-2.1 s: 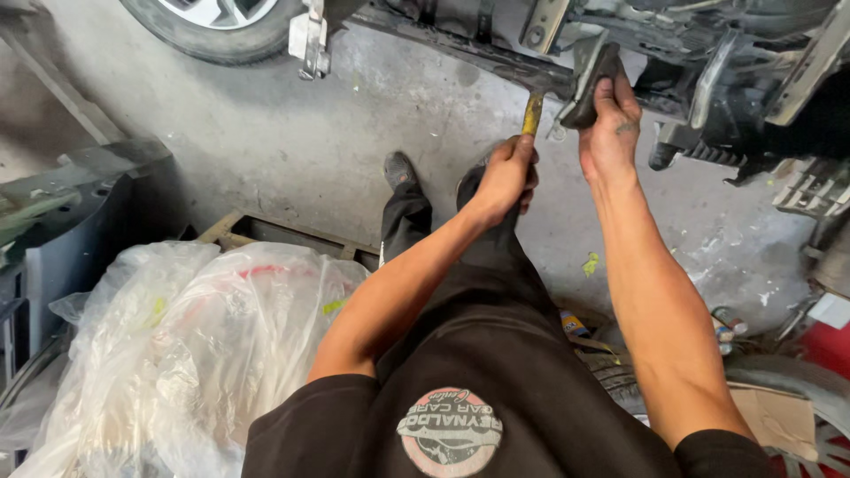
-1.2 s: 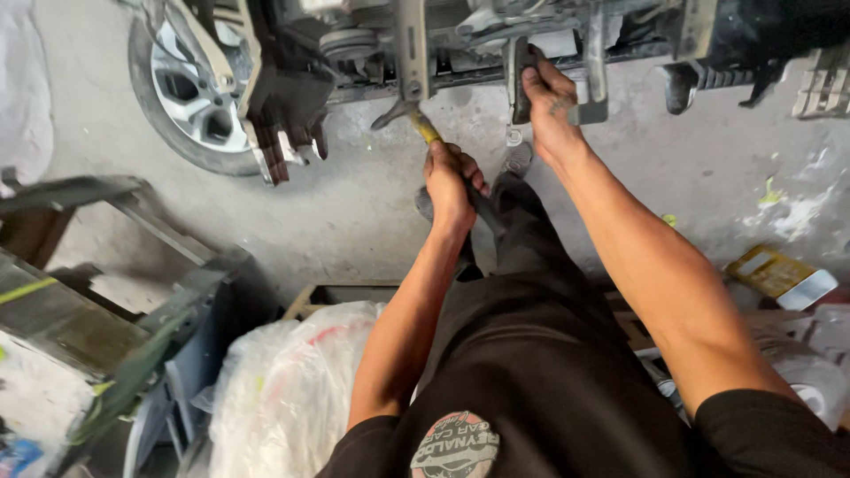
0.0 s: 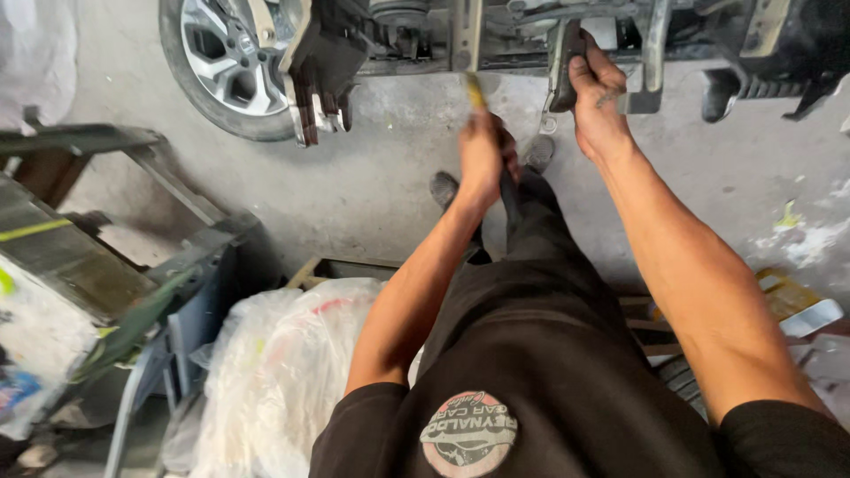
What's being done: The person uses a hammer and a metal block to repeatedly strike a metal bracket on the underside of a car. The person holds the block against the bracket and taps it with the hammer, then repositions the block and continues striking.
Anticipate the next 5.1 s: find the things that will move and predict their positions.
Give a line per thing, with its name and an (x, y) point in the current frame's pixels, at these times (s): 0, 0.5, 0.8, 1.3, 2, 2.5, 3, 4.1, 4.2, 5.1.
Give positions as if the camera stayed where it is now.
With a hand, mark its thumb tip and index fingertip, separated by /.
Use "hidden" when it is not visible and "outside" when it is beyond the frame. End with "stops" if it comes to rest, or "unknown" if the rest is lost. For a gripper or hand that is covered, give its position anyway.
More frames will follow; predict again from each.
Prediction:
yellow-handled hammer: (477, 100) (524, 124) (520, 133) (485, 135) (488, 135) (470, 159) (486, 182) (604, 181) (619, 177) (583, 227)
dark metal block: (567, 66) (575, 72) (573, 66) (586, 62) (587, 68) (614, 77) (554, 172) (485, 167) (486, 161) (522, 114)
left hand: (477, 105)/(496, 131) (525, 141)/(539, 165) (522, 148)/(535, 171) (489, 151)/(511, 165) (491, 151)/(511, 168) (474, 172)/(492, 188) (493, 200)/(486, 180) (471, 145)/(499, 153) (465, 137)/(498, 145) (504, 68)/(527, 94)
right hand: (572, 45)/(569, 10) (578, 58)/(571, 28) (578, 52)/(571, 19) (593, 51)/(588, 20) (595, 53)/(591, 26) (637, 51)/(607, 46) (572, 155)/(549, 155) (580, 185)/(575, 165) (601, 182)/(603, 174) (581, 239)/(589, 243)

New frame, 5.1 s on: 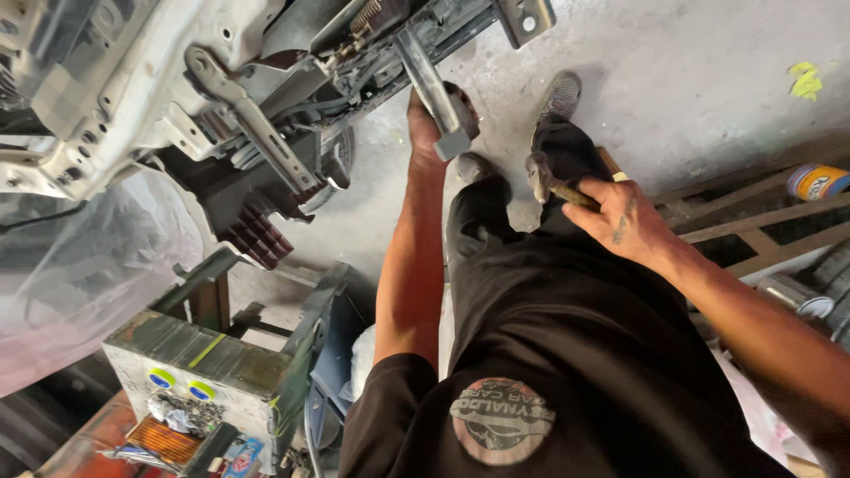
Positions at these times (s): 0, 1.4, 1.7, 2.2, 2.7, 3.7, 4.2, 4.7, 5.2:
yellow-handled hammer: (568, 194) (487, 191) (457, 204) (448, 223) (476, 189) (458, 237) (475, 194) (535, 168) (511, 137)
dark metal block: (458, 109) (497, 108) (513, 99) (518, 114) (509, 115) (491, 116) (471, 119) (465, 142) (453, 139)
left hand: (417, 79)/(450, 90) (498, 46)/(520, 64) (514, 41)/(542, 59) (511, 48)/(556, 59) (488, 79)/(536, 60) (480, 68)/(491, 97) (468, 80)/(482, 117) (426, 107)/(471, 102) (421, 115)/(446, 102)
right hand: (569, 210)/(585, 206) (473, 225)/(490, 226) (444, 229)/(465, 227) (449, 240)/(455, 212) (474, 211)/(481, 199) (471, 251)/(478, 231) (479, 210)/(490, 194) (533, 184)/(536, 191) (517, 156)/(516, 125)

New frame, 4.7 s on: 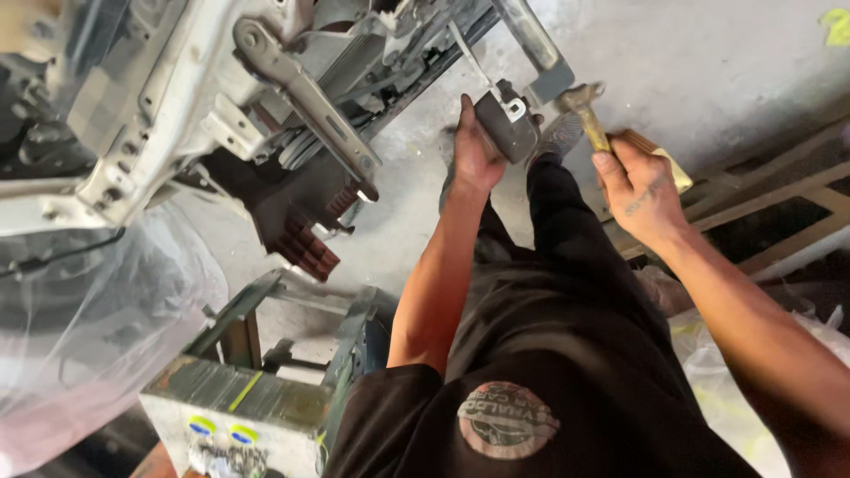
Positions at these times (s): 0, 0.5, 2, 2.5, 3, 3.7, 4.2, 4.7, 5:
yellow-handled hammer: (595, 133) (571, 99) (584, 66) (552, 89) (516, 103) (491, 98) (467, 129) (455, 127) (445, 122)
dark metal block: (506, 126) (494, 123) (457, 125) (449, 126) (477, 113) (461, 121) (476, 101) (479, 104) (469, 101)
left hand: (462, 95)/(508, 84) (460, 101)/(483, 86) (428, 113)/(435, 99) (426, 115)/(435, 105) (483, 105)/(437, 80) (474, 117)/(428, 89) (493, 122)/(460, 84) (494, 123)/(460, 83) (487, 122)/(449, 81)
right hand: (596, 150)/(598, 159) (580, 118)/(575, 86) (578, 88)/(560, 71) (565, 101)/(555, 92) (529, 114)/(508, 95) (507, 113)/(481, 100) (475, 143)/(451, 136) (466, 139)/(439, 127) (459, 140)/(431, 131)

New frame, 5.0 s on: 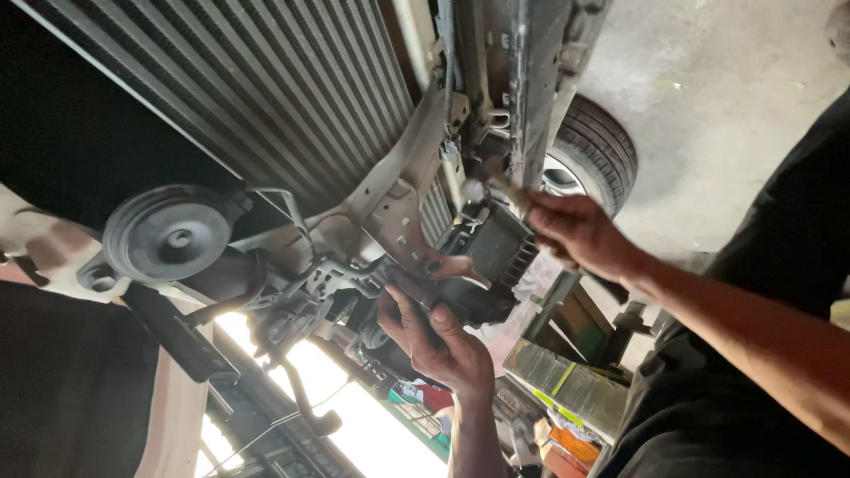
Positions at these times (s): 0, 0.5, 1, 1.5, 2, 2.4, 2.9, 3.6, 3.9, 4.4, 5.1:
yellow-handled hammer: (518, 198) (503, 232) (495, 231) (497, 217) (510, 184) (526, 214) (557, 218) (460, 258) (443, 276) (459, 222) (453, 239)
dark metal block: (412, 292) (421, 295) (422, 296) (423, 295) (417, 295) (424, 297) (458, 289) (441, 298) (440, 289) (475, 241) (440, 251)
left hand: (435, 309)/(389, 282) (433, 307)/(389, 283) (435, 314)/(390, 281) (432, 313)/(386, 283) (430, 311)/(389, 283) (431, 310)/(390, 281) (434, 300)/(438, 259) (418, 298)/(427, 274) (413, 287)/(428, 264) (441, 247)/(456, 213) (416, 253)/(407, 218)
right hand: (537, 219)/(513, 210) (525, 243)/(503, 223) (526, 234)/(500, 221) (521, 237)/(502, 220) (527, 210)/(505, 186) (542, 235)/(518, 214) (568, 263)/(558, 194) (485, 295)/(455, 249) (456, 298)/(430, 255) (465, 249)/(443, 195) (450, 258)/(466, 236)

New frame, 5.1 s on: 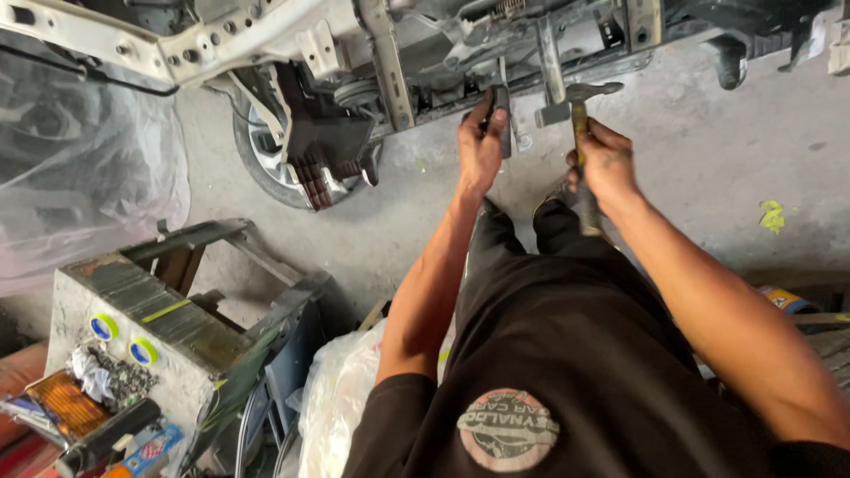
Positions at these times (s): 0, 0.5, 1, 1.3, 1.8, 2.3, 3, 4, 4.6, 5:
yellow-handled hammer: (580, 130) (576, 131) (569, 134) (550, 154) (565, 149) (549, 148) (561, 144) (552, 144) (579, 132) (565, 142)
dark metal block: (499, 119) (476, 120) (477, 101) (475, 98) (474, 102) (475, 98) (471, 99) (470, 99) (477, 107) (475, 110)
left hand: (503, 106)/(493, 82) (468, 111)/(472, 102) (490, 104)/(488, 91) (494, 98)/(493, 93) (490, 106)/(487, 98) (489, 99)/(483, 89) (492, 102)/(490, 95) (489, 102)/(484, 93) (487, 110)/(485, 100) (489, 113)/(487, 103)
right hand: (575, 134)/(563, 133) (576, 137)/(565, 121) (574, 140)/(563, 133) (544, 157)/(537, 143) (555, 164)/(554, 136) (547, 162)/(545, 134) (563, 156)/(561, 131) (553, 162)/(550, 133) (583, 142)/(577, 120) (569, 155)/(561, 137)

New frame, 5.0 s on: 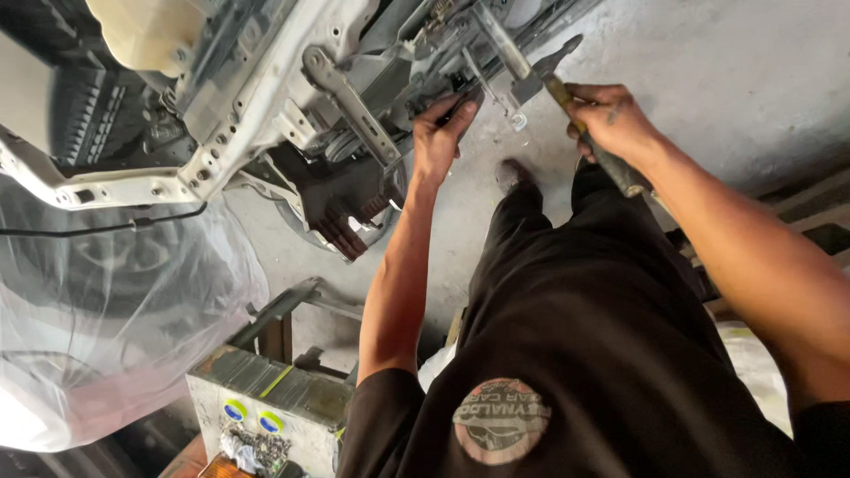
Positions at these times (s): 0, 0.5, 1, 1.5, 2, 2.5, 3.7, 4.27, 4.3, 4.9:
yellow-handled hammer: (562, 97) (568, 106) (553, 107) (626, 132) (649, 154) (598, 128) (576, 81) (564, 93) (568, 93) (607, 68)
dark metal block: (458, 106) (459, 101) (456, 106) (499, 141) (553, 109) (549, 103) (558, 97) (560, 104) (560, 102) (553, 94)
left hand: (472, 104)/(468, 94) (472, 104)/(468, 93) (476, 96)/(476, 91) (479, 123)/(502, 115) (503, 98)/(544, 84) (511, 102)/(548, 82) (511, 106)/(547, 74) (515, 104)/(551, 77) (517, 103)/(552, 76) (517, 93)/(538, 71)
right hand: (571, 109)/(556, 94) (577, 110)/(566, 99) (559, 112)/(546, 99) (625, 155)/(618, 134) (652, 179)/(654, 171) (617, 137)/(602, 115) (587, 95)/(565, 66) (582, 106)/(559, 79) (584, 105)/(559, 78) (617, 86)/(599, 60)

